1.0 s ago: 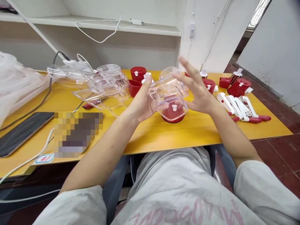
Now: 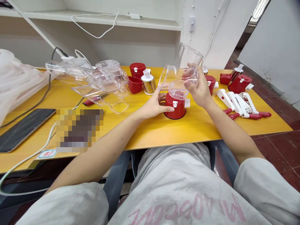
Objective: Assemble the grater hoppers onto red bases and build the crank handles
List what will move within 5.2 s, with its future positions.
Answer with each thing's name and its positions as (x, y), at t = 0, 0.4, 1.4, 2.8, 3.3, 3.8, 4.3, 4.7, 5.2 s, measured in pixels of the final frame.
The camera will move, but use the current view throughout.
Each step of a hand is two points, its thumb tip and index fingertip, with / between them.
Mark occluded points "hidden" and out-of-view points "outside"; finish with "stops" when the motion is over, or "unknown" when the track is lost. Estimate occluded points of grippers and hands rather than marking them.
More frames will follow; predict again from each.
clear plastic grater hopper: (180, 72) (173, 79) (171, 76) (170, 75) (170, 74) (169, 74) (174, 73) (176, 74) (176, 75)
left hand: (176, 111)/(171, 90) (175, 111)/(174, 88) (165, 93)/(161, 66) (164, 92)/(165, 69) unknown
right hand: (184, 83)/(184, 64) (178, 90)/(175, 67) (189, 89)/(180, 72) (179, 101)/(186, 106) (179, 98)/(185, 105) (187, 88)/(182, 76) (170, 91)/(174, 71) (167, 94)/(174, 75) (169, 102)/(175, 77)

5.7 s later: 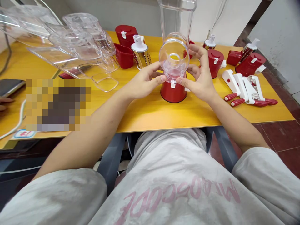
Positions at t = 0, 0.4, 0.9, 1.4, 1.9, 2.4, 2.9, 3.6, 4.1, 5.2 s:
left hand: (170, 82)/(175, 71) (171, 84)/(174, 72) (174, 85)/(175, 69) (177, 84)/(176, 72) (181, 82)/(173, 66) (180, 79)/(167, 73) (178, 82)/(174, 77) (173, 86)/(175, 73) (179, 95)/(174, 72) (178, 94)/(174, 71)
right hand: (166, 83)/(179, 43) (167, 81)/(180, 40) (170, 85)/(181, 42) (183, 78)/(185, 44) (178, 57)/(175, 20) (181, 61)/(166, 26) (178, 64)/(184, 8) (179, 73)/(175, 29) (175, 70)/(172, 33) (181, 67)/(179, 28)

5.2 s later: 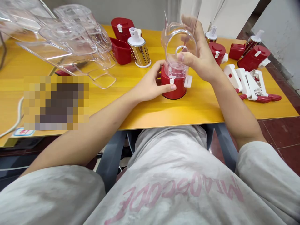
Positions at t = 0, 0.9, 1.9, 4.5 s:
clear plastic grater hopper: (180, 34) hidden (174, 38) hidden

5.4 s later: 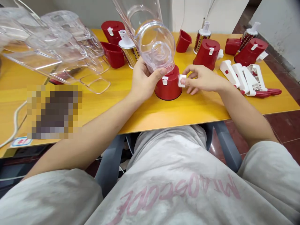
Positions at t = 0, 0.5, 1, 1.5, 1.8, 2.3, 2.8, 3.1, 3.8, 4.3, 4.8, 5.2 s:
clear plastic grater hopper: (150, 34) (147, 34) (148, 34) (146, 35) (149, 34) (154, 32) (157, 31) (164, 31) (159, 38) (165, 36) (166, 38) (166, 40)
left hand: (163, 72)/(162, 50) (162, 70)/(167, 53) (159, 68)/(161, 61) (163, 70)/(163, 59) unknown
right hand: (175, 83)/(184, 78) (178, 90)/(183, 76) (178, 88)/(184, 79) (174, 77)/(185, 81) (177, 91)/(186, 76) (183, 79)/(183, 46) (158, 46)/outside (170, 39)/(156, 3) (172, 70)/(137, 25) (169, 60)/(157, 27) (165, 60)/(159, 24) (161, 58)/(162, 28)

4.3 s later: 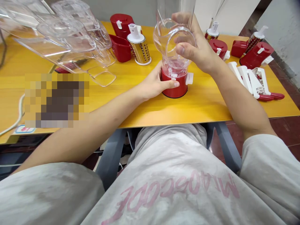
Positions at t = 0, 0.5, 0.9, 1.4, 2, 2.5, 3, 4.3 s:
left hand: (179, 87)/(178, 63) (179, 87)/(179, 63) (179, 86)/(179, 63) (180, 85)/(179, 62) (179, 87)/(178, 64) (177, 93)/(176, 63) (181, 90)/(177, 64) (183, 91)/(174, 60)
right hand: (178, 57)/(168, 24) (173, 57)/(170, 20) (171, 55)/(173, 25) (169, 51)/(180, 21) (164, 53)/(169, 12) (164, 69)/(175, 22) (164, 71)/(174, 13) (163, 75)/(176, 16)

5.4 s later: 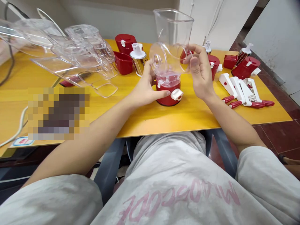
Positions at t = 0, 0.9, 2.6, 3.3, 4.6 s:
clear plastic grater hopper: (171, 50) (169, 50) (171, 44) (177, 37) (172, 34)
red grater base with white knob: (168, 91) (167, 91) (171, 87) (178, 76) (174, 72)
left hand: (172, 95)/(161, 59) (171, 86)/(162, 53) unknown
right hand: (190, 62)/(182, 49) (183, 68)/(184, 49) (165, 85)/(170, 54) (176, 76)/(183, 52) (201, 68)/(213, 51)

